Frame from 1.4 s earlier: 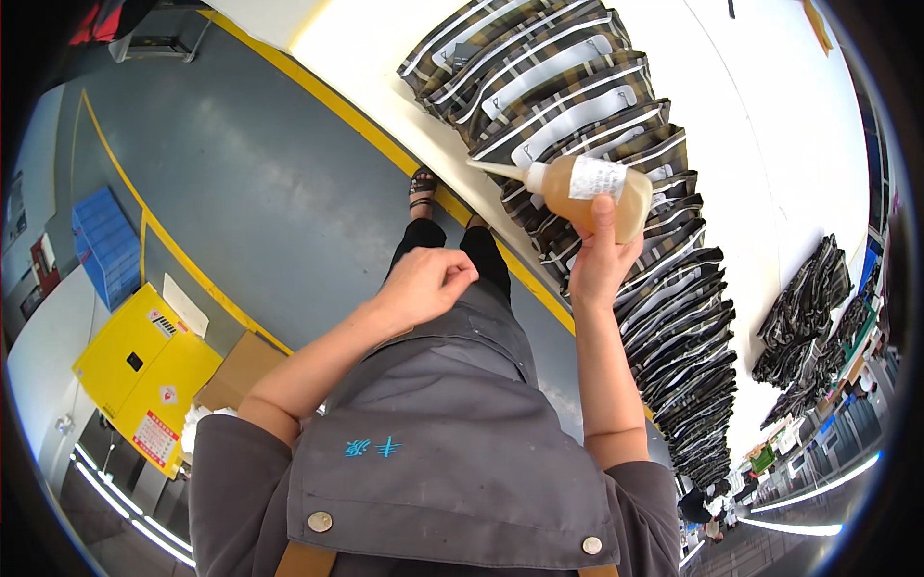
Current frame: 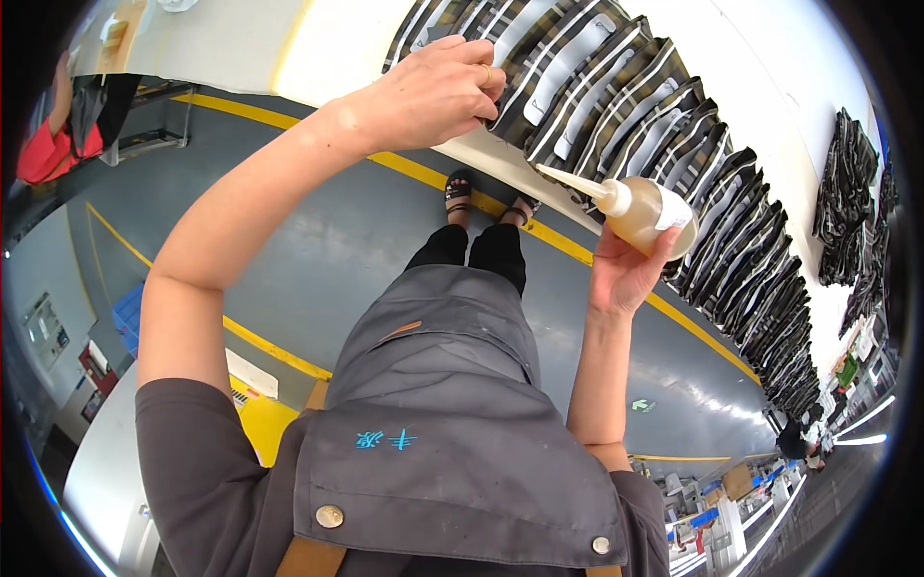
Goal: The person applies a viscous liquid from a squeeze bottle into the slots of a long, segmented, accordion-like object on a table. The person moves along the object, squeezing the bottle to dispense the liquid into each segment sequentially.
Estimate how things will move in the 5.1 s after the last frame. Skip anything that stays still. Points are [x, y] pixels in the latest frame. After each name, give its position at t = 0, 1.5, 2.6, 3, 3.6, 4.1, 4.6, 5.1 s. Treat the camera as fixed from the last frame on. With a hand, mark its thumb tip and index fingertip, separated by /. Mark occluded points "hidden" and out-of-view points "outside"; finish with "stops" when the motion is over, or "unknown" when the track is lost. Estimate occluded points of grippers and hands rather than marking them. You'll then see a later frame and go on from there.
squeeze bottle of amber liquid: [645, 215] [624, 215] [730, 239] [744, 119] [730, 85] [718, 92] [685, 112] [663, 137]
left hand: [474, 119]/[476, 116] [515, 92]/[510, 89] [487, 90]/[482, 89] [540, 261]/[532, 269] [551, 266]/[547, 268] [549, 267]/[545, 270] [544, 268]/[540, 271] [545, 272]/[538, 274]
right hand: [677, 234]/[659, 201] [620, 232]/[659, 209] [750, 266]/[722, 203] [767, 129]/[755, 114] [747, 85]/[742, 83] [736, 93]/[729, 88] [703, 110]/[698, 102] [683, 136]/[676, 122]

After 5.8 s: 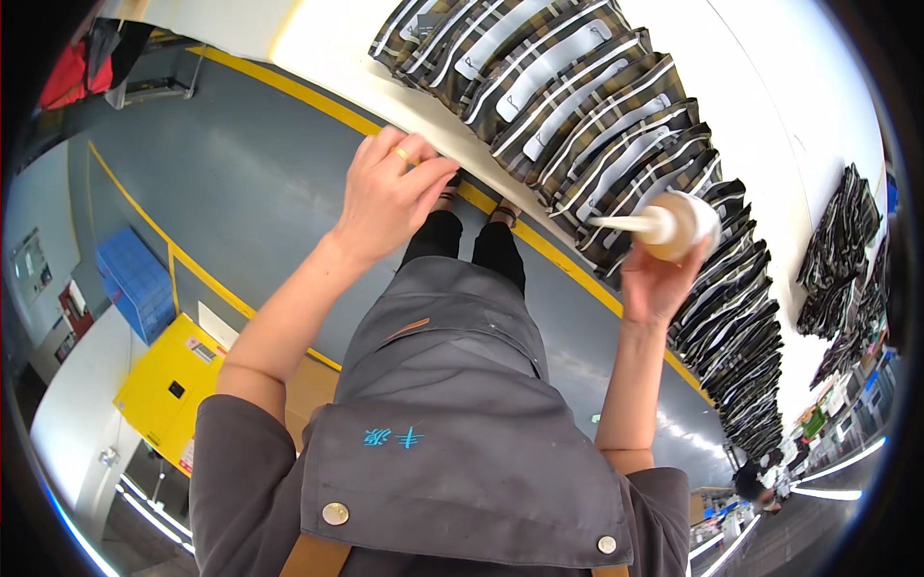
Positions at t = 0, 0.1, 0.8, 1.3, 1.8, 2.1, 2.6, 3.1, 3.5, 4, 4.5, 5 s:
squeeze bottle of amber liquid: [676, 226] [697, 255] [631, 291] [618, 274] [612, 273] [612, 292] [609, 291] [602, 284] stops
left hand: [443, 175]/[451, 167] [460, 156]/[472, 148] [493, 148]/[500, 144] [526, 137]/[526, 132] [533, 137]/[531, 136] [500, 122]/[502, 126] [503, 148]/[505, 145] [495, 139]/[494, 138] [519, 136]/[519, 129] [509, 142]/[506, 137] [506, 146]/[505, 135] [530, 145]/[521, 140]
right hand: [705, 238]/[679, 204] [718, 276]/[698, 235] [654, 318]/[647, 281] [631, 297]/[649, 272] [616, 294]/[647, 278] [624, 320]/[638, 291] [623, 316]/[630, 285] [615, 307]/[628, 279] [610, 307]/[631, 283] [609, 304]/[634, 284] [605, 305]/[625, 280] [609, 307]/[632, 285]

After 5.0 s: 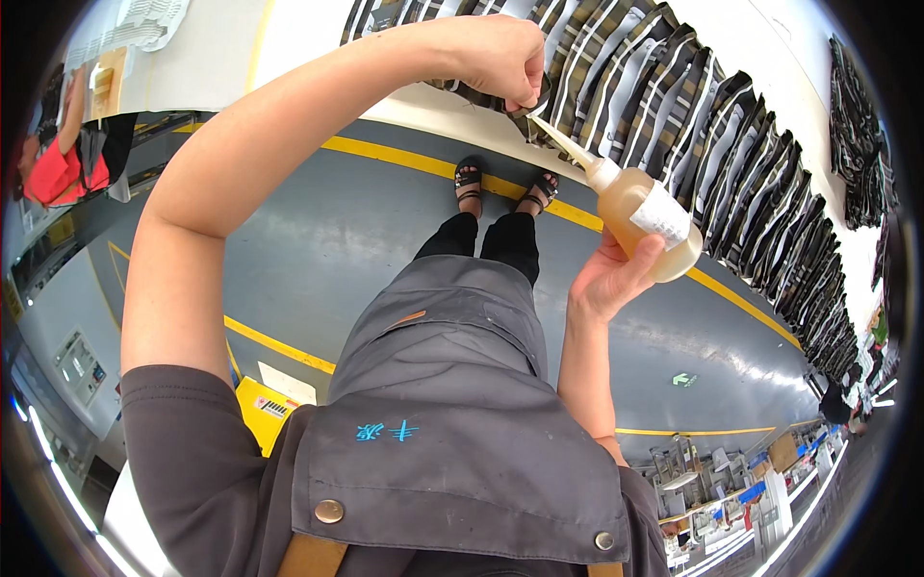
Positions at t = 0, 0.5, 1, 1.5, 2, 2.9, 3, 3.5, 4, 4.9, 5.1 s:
squeeze bottle of amber liquid: [645, 221] [625, 213] [653, 233] [637, 222] [730, 212] [735, 20] [733, 19] [716, 35] [694, 54] [657, 122] [662, 128]
left hand: [524, 97]/[514, 96] [532, 95]/[522, 95] [546, 83]/[534, 85] [548, 84]/[535, 86] [499, 70]/[499, 75] [575, 247]/[574, 253] [579, 248]/[578, 254] [574, 250]/[570, 254] [573, 252]/[568, 258] [569, 251]/[564, 256] [544, 236]/[542, 238]
right hand: [660, 241]/[677, 215] [634, 233]/[661, 206] [663, 258]/[691, 231] [642, 245]/[674, 218] [762, 241]/[742, 197] [753, 17]/[743, 15] [750, 18]/[740, 15] [732, 30]/[726, 27] [711, 47]/[706, 43] [672, 117]/[669, 99] [678, 123]/[674, 105]

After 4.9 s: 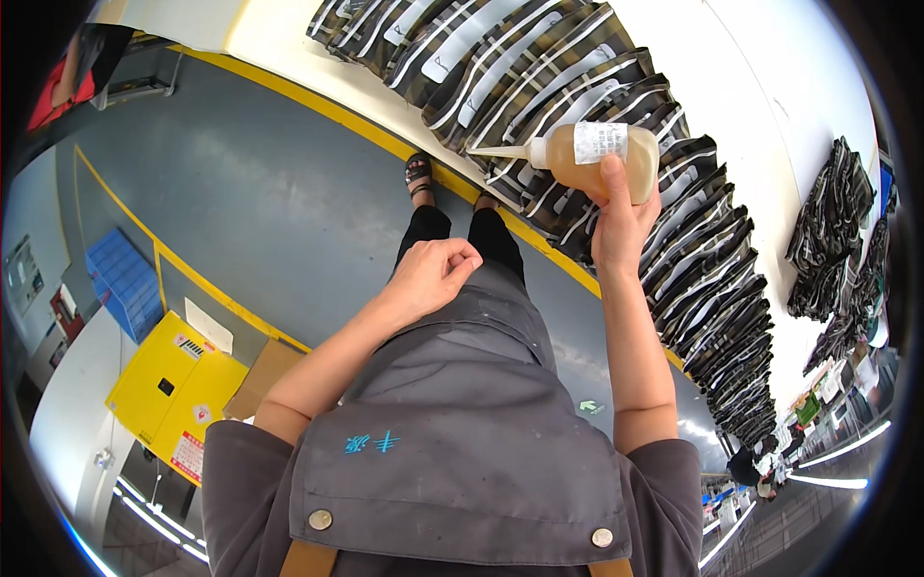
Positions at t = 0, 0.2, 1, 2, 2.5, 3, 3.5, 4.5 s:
squeeze bottle of amber liquid: [596, 160] [598, 167] [632, 272] [573, 268] [568, 270] [561, 265] [575, 263] [719, 166]
left hand: [476, 261]/[471, 264] [454, 240]/[454, 242] [458, 154]/[464, 143] [485, 142]/[474, 136] [491, 142]/[475, 139] [489, 140]/[472, 137] [488, 143]/[471, 140] [459, 280]/[459, 282]
right hand: [611, 160]/[620, 142] [613, 167]/[621, 149] [658, 300]/[648, 258] [569, 281]/[602, 269] [565, 287]/[597, 268] [553, 279]/[594, 266] [576, 282]/[608, 263] [734, 177]/[734, 169]

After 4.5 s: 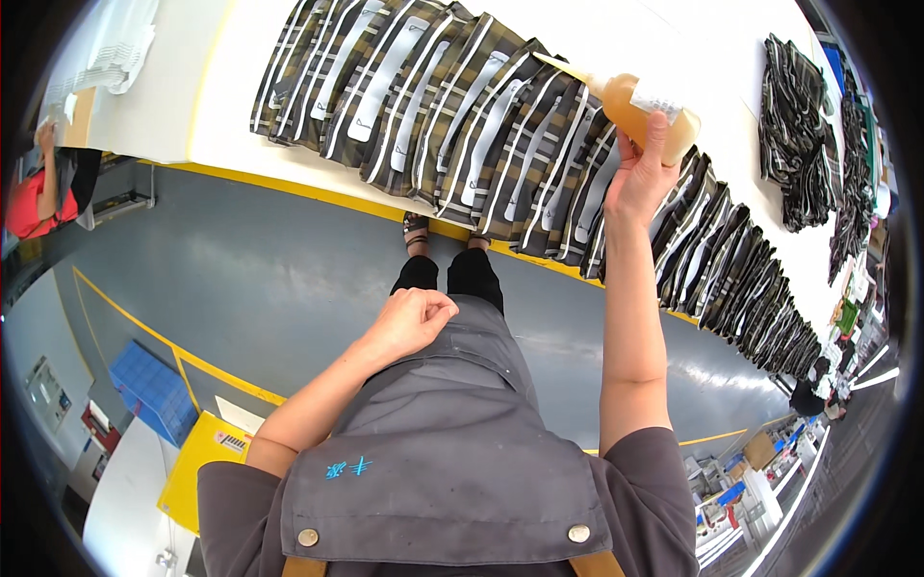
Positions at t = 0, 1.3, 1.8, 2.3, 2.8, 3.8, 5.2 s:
squeeze bottle of amber liquid: [645, 115] [604, 113] [577, 138] [565, 170] [615, 175] [643, 201] [555, 184]
left hand: [448, 310]/[449, 312] [463, 299]/[459, 299] [461, 298]/[460, 298] [464, 287]/[466, 290] [433, 212]/[449, 224] [437, 210]/[438, 196] [430, 205]/[433, 194]
right hand: [660, 118]/[664, 112] [618, 110]/[623, 102] [591, 132]/[595, 121] [579, 162]/[582, 149] [644, 174]/[615, 156] [673, 212]/[636, 182] [592, 191]/[554, 164]

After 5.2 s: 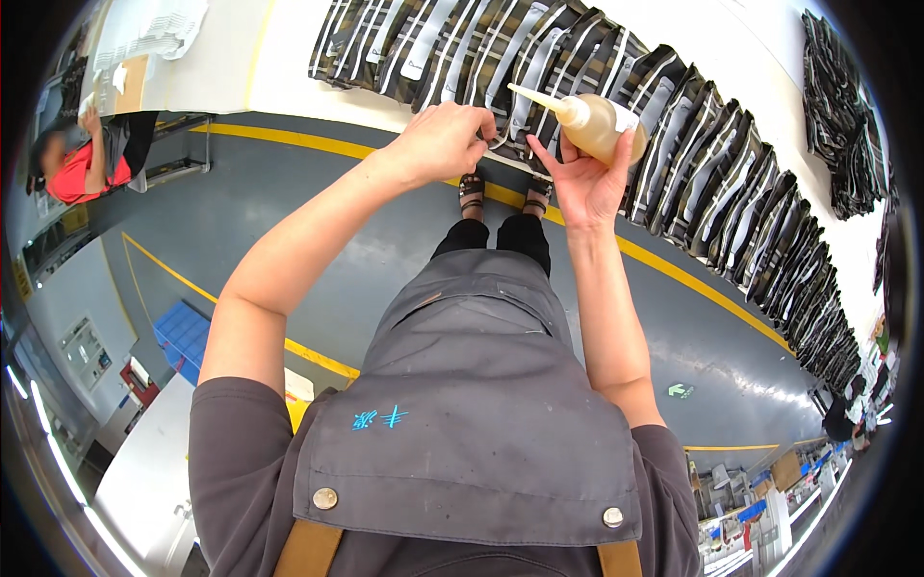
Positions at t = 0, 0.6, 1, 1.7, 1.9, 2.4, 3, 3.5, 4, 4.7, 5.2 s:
squeeze bottle of amber liquid: [599, 128] [601, 128] [601, 126] [599, 126] [600, 127] [599, 128] [598, 128] [639, 191] [623, 196] [612, 193] [588, 185]
left hand: [479, 143]/[482, 134] [481, 147]/[488, 160] [491, 145]/[492, 151] [489, 139]/[487, 131] [486, 139]/[483, 133] [483, 148]/[486, 139] [486, 148]/[486, 138] [487, 131]/[486, 127] [498, 126]/[498, 121] [504, 124]/[499, 126] [485, 111]/[467, 114]

